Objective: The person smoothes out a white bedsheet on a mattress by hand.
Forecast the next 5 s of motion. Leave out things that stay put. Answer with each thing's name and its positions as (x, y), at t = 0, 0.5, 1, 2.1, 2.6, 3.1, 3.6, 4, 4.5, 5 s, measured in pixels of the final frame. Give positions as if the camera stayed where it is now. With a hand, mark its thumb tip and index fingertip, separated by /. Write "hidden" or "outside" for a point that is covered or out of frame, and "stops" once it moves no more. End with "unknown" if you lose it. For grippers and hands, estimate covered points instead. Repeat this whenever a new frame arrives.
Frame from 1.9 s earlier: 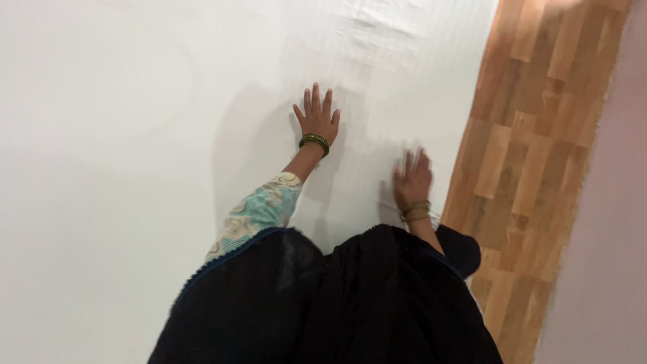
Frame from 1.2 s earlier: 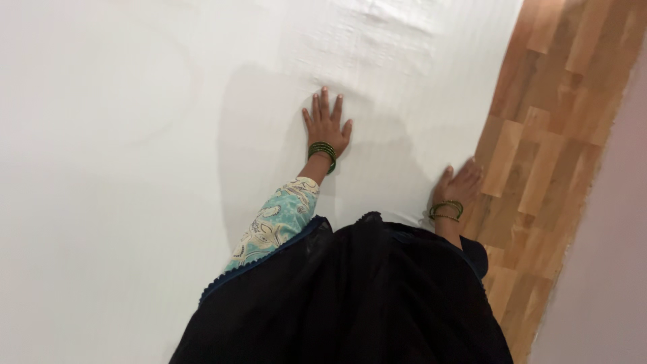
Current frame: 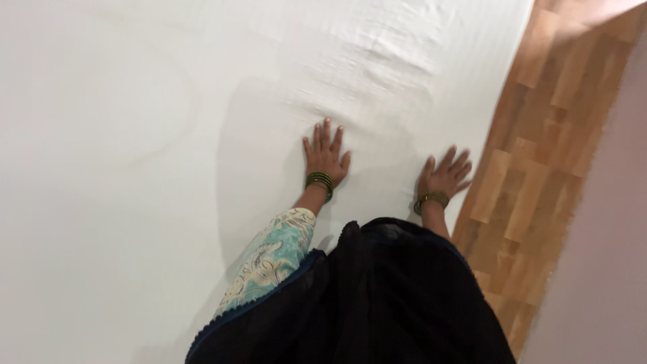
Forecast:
white bedsheet: (243, 157) (239, 163) (241, 160) (259, 152) (258, 150) (264, 153) (256, 129) (266, 139) (277, 134) (280, 134)
left hand: (348, 153)/(339, 126) (348, 154)/(340, 127) (349, 152)/(340, 125) (385, 213)/(389, 189) (389, 214)/(393, 188) (332, 204)/(326, 179) (323, 200)/(318, 175) (324, 204)/(318, 179) (381, 223)/(386, 201) (385, 225)/(392, 201)
right hand: (430, 159)/(454, 148) (448, 214)/(473, 210) (362, 167)/(371, 143) (388, 221)/(395, 201) (451, 226)/(458, 226) (445, 239)/(463, 231) (356, 226)/(360, 204) (437, 246)/(456, 245) (382, 238)/(390, 218) (443, 232)/(459, 228)

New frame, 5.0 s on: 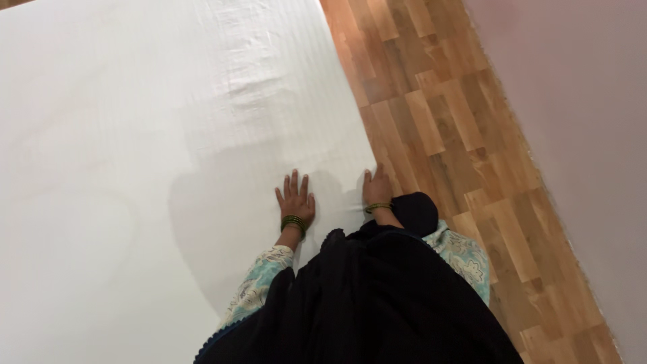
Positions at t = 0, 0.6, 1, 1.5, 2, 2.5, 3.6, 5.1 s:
white bedsheet: (187, 182) (173, 187) (164, 187) (175, 190) (173, 170) (178, 181) (205, 153) (211, 175)
left hand: (312, 194)/(306, 174) (271, 186)/(258, 171) (271, 184)/(258, 169) (272, 183)/(256, 167) (271, 173)/(249, 155) (268, 172)/(250, 156) (267, 91)/(251, 82) (365, 99)/(354, 83)
right hand: (365, 171)/(377, 161) (315, 192)/(311, 172) (329, 162)/(338, 142) (332, 158)/(338, 145) (248, 149)/(247, 132) (361, 148)/(378, 138) (334, 161)/(335, 140) (340, 160)/(342, 140)

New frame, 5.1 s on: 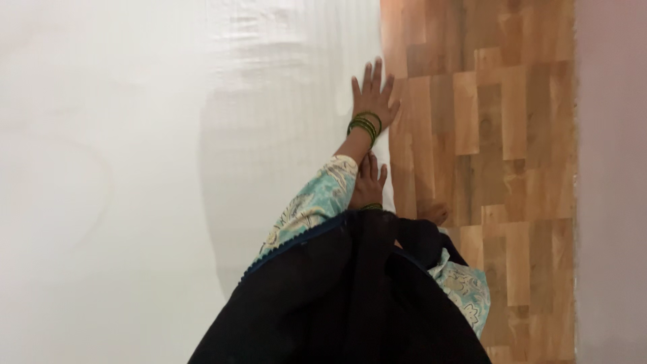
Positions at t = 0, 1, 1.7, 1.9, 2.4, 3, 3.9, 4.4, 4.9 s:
white bedsheet: (187, 167) (129, 184) (139, 201) (147, 205) (146, 193) (150, 202) (144, 201) (145, 201) (134, 200)
left hand: (398, 103)/(389, 75) (286, 168)/(276, 143) (290, 169)/(274, 145) (290, 168)/(274, 144) stops
right hand: (346, 174)/(354, 151) (282, 168)/(284, 143) (378, 180)/(394, 173) (372, 171)/(387, 162) (310, 135)/(315, 112) (384, 179)/(390, 182) (307, 139)/(317, 115) (384, 179)/(393, 179) (278, 147)/(277, 123)

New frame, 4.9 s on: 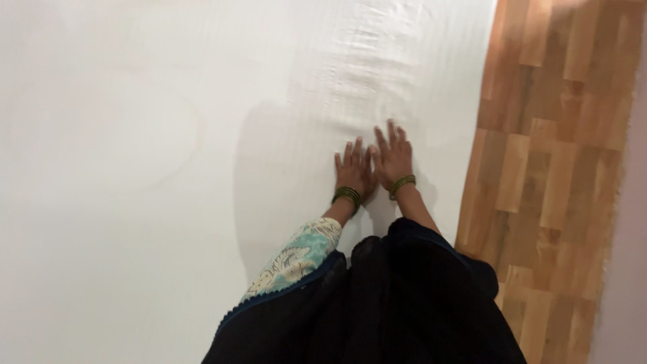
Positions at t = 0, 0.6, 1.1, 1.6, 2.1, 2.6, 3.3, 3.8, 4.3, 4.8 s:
white bedsheet: (233, 162) (239, 163) (252, 155) (262, 148) (266, 143) (276, 134) (278, 114) (286, 117) (267, 130) (272, 119)
right hand: (377, 150)/(382, 129) (440, 145)/(461, 134) (465, 204)/(475, 200) (389, 182)/(401, 159) (455, 189)/(473, 186) (411, 174)/(423, 158) (435, 152)/(457, 140) (459, 213)/(459, 216) (393, 163)/(399, 142) (448, 194)/(471, 186)

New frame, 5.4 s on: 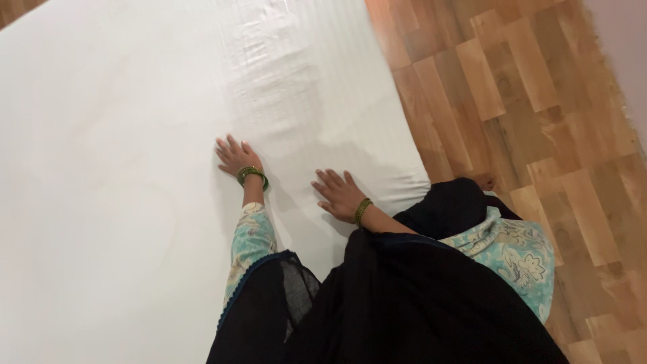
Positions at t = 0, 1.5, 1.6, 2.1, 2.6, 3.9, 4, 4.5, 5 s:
white bedsheet: (197, 177) (213, 175) (220, 173) (229, 152) (214, 184) (217, 174) (216, 179) (222, 151) (222, 150)
left hand: (246, 140)/(228, 134) (304, 140)/(286, 126) (321, 123)/(303, 106) (431, 147)/(434, 129) (314, 187)/(296, 169) (317, 185)/(299, 171) (289, 188)/(271, 177) (336, 116)/(315, 98) (432, 172)/(433, 156)
right hand: (323, 200)/(318, 178) (344, 182)/(338, 159) (348, 169)/(345, 145) (420, 152)/(418, 158) (371, 192)/(374, 168) (414, 178)/(424, 159) (399, 183)/(406, 162) (369, 177)/(370, 154) (429, 164)/(438, 158)

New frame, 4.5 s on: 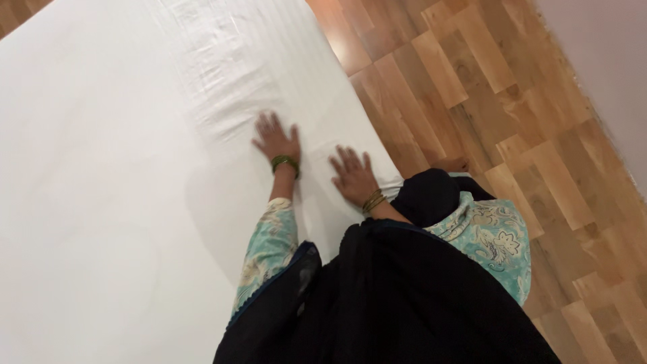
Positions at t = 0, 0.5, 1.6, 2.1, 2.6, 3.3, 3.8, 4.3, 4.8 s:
white bedsheet: (187, 177) (187, 175) (192, 181) (186, 198) (187, 187) (190, 190) (185, 200) (203, 175) (196, 198)
left hand: (295, 126)/(273, 112) (392, 167)/(392, 151) (371, 134)/(363, 115) (334, 187)/(321, 169) (275, 139)/(252, 130) (379, 173)/(377, 154) (269, 172)/(247, 162) (340, 110)/(331, 88) (336, 173)/(326, 153)
right hand: (334, 180)/(332, 158) (390, 159)/(399, 152) (375, 139)/(381, 130) (369, 173)/(374, 154) (317, 187)/(311, 165) (389, 155)/(390, 149) (315, 203)/(305, 182) (351, 146)/(357, 123) (375, 166)/(381, 147)

